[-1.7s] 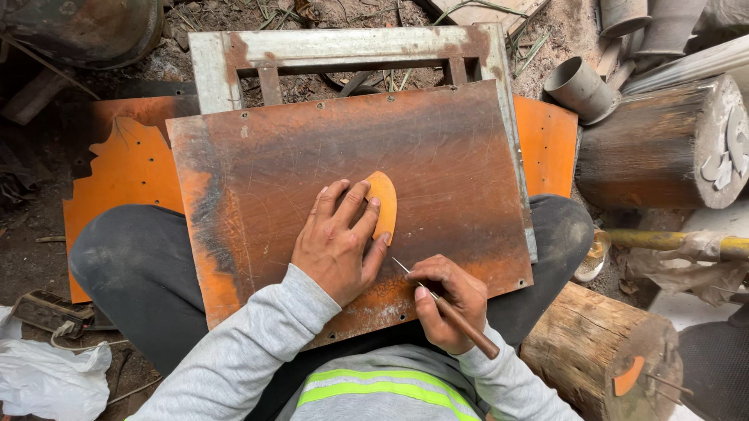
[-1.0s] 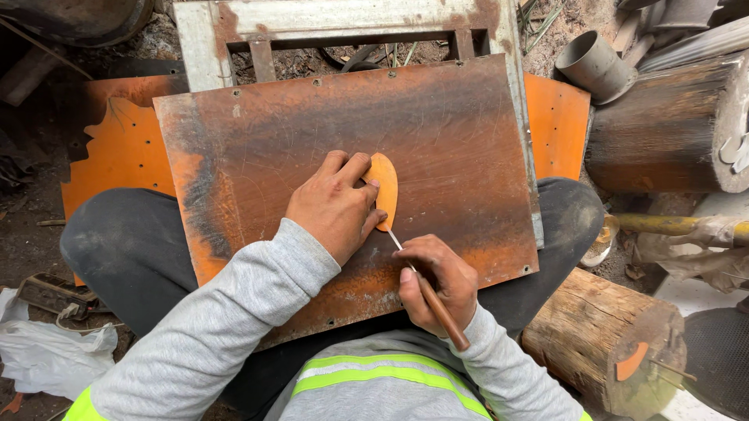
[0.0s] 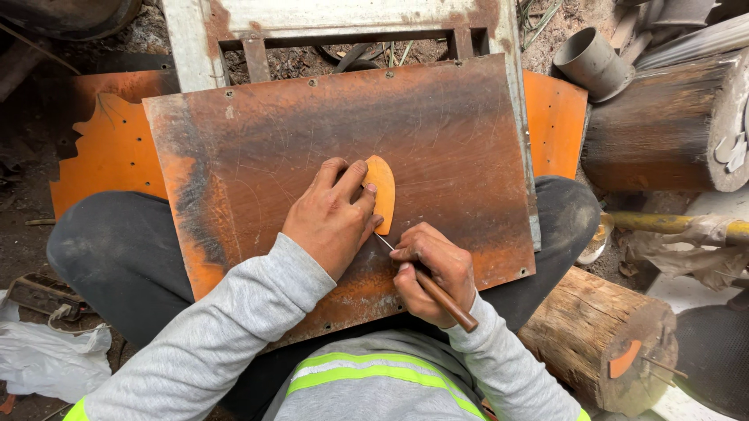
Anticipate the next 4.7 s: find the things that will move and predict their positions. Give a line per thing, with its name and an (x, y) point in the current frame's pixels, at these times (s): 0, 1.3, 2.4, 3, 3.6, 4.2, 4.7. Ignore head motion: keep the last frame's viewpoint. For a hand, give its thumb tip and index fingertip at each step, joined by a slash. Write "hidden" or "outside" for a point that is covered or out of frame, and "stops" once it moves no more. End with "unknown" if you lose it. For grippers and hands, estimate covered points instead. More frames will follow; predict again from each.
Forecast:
small curved orange template: (380, 194) (378, 187) (376, 195) (378, 192) (423, 271) (412, 308) (415, 195)
wooden-handled scriber: (432, 288) (413, 161) (388, 156) (406, 195) (470, 284) (445, 344) (453, 218)
left hand: (373, 220)/(367, 186) (378, 230)/(359, 151) (379, 235)/(353, 161) (377, 235)/(355, 164) (401, 300)/(419, 248) (235, 248)/(206, 224) (329, 217)/(333, 189)
right hand: (410, 267)/(402, 257) (385, 182)/(390, 186) (366, 173)/(370, 168) (371, 191)/(372, 183) (431, 267)/(437, 247) (424, 316)/(428, 300) (428, 198)/(450, 173)

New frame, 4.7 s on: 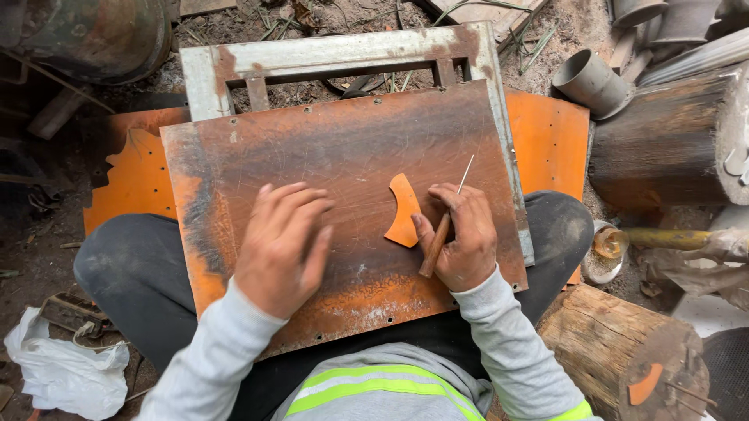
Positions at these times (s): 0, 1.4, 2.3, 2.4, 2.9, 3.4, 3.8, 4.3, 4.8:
wooden-handled scriber: (441, 232) (414, 239) (414, 238) (414, 236) (414, 237) (412, 235) (449, 216) (487, 218) (477, 211)
left hand: (323, 231)/(326, 206) (362, 181)/(374, 170) (362, 189)/(382, 180) (363, 188)/(382, 181) (363, 188)/(381, 181) (376, 214)/(391, 181) (380, 229)/(394, 195) (382, 230)/(399, 195) (393, 237)/(398, 197)
right hand: (417, 213)/(436, 189) (386, 244)/(399, 209) (389, 239)/(399, 208) (389, 240)/(399, 209) (388, 241)/(396, 211) (389, 242)/(397, 210) (426, 208)/(427, 181) (461, 190)/(452, 181) (444, 189)/(441, 174)

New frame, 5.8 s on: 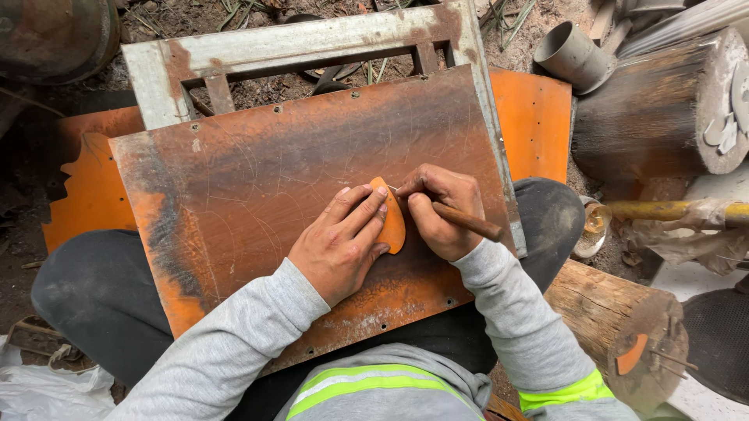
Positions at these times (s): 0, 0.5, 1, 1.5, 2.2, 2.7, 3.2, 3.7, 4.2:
small curved orange template: (392, 216) (391, 218) (390, 219) (389, 218) (389, 215) (390, 215) (380, 193) stops
wooden-handled scriber: (451, 214) (446, 272) (428, 318) (424, 329) (425, 302) (480, 277) (404, 125) (392, 129) (406, 126)
left hand: (382, 248)/(382, 208) (381, 250)/(383, 210) (384, 251)/(383, 209) (383, 249)/(382, 209) (375, 237)/(380, 205) (368, 237)/(377, 209) (402, 246)/(392, 211) stops
right hand: (419, 193)/(404, 194) (423, 238)/(416, 234) (414, 277)/(406, 270) (410, 289)/(401, 279) (394, 273)/(387, 265) (437, 253)/(428, 254) (381, 159)/(384, 160) (369, 168)/(374, 167) (378, 157)/(384, 159)

